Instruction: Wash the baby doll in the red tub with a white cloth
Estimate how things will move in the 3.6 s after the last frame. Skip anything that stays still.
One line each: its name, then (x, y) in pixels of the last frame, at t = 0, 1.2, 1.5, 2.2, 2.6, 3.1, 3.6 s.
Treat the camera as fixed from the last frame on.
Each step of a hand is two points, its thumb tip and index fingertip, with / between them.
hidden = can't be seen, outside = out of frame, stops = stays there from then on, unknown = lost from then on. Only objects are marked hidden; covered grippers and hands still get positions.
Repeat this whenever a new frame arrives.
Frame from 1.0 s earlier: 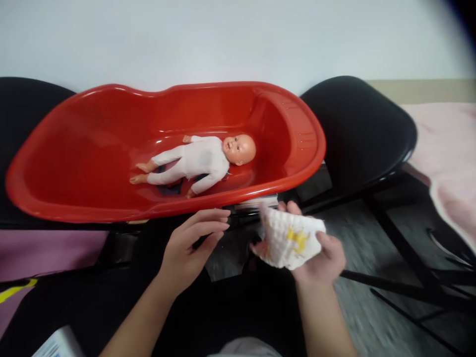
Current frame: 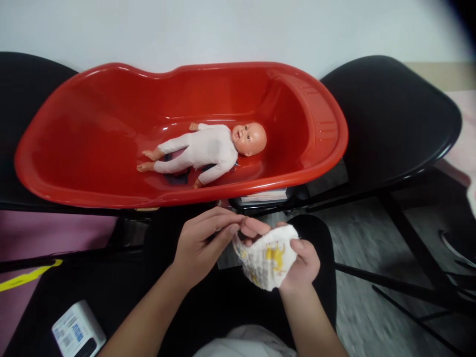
white cloth with yellow print: (268, 258) (249, 255) (258, 260) (258, 263) (252, 257) (249, 272) (249, 268)
left hand: (235, 227)/(246, 222) (225, 218)/(229, 231) (230, 224)/(241, 222) (234, 234)/(244, 235) (229, 229)/(230, 241) (226, 229)/(234, 236) (227, 230)/(240, 227)
right hand: (292, 240)/(276, 226) (244, 259)/(234, 263) (282, 238)/(263, 224) (269, 247)/(252, 236) (249, 254)/(236, 249) (273, 259)/(247, 241) (271, 253)/(248, 242)

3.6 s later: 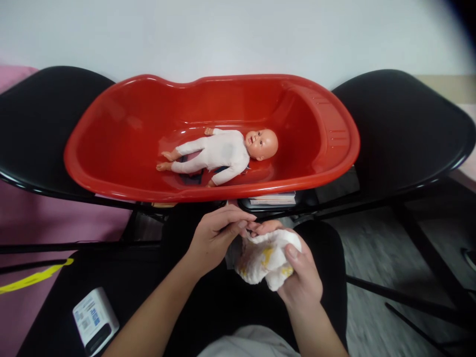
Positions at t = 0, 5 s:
white cloth with yellow print: (268, 257) (256, 133)
left hand: (245, 224)/(257, 222) (221, 160)/(224, 141)
right hand: (288, 244)/(267, 234) (238, 148)/(233, 140)

